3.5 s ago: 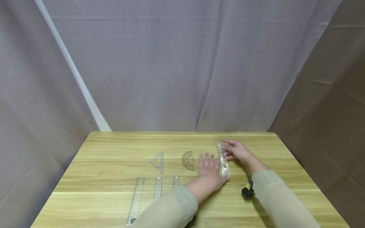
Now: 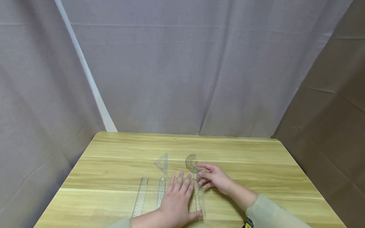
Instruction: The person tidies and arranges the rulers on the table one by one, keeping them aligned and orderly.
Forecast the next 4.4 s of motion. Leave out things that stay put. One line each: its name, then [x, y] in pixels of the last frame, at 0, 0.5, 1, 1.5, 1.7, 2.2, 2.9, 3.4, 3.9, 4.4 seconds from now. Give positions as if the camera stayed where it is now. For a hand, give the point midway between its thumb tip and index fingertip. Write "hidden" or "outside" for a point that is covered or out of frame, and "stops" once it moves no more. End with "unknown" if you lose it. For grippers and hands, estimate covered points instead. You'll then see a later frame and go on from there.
clear patterned straight ruler: [199, 193] [198, 198] [197, 201] stops
right hand: [204, 168] [201, 174] [201, 178] [200, 179] stops

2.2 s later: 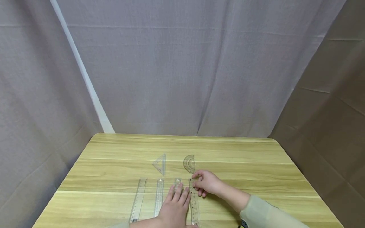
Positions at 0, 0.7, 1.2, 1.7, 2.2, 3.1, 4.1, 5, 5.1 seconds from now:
right hand: [198, 181] [199, 180] [201, 182] [201, 180] [201, 180] [201, 180] [205, 174] unknown

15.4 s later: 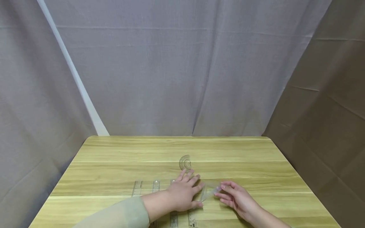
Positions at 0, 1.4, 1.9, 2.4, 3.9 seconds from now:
right hand: [226, 185] [226, 189] [226, 193] stops

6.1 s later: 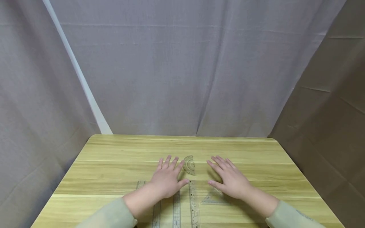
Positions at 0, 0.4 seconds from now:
right hand: [214, 170] [208, 165]

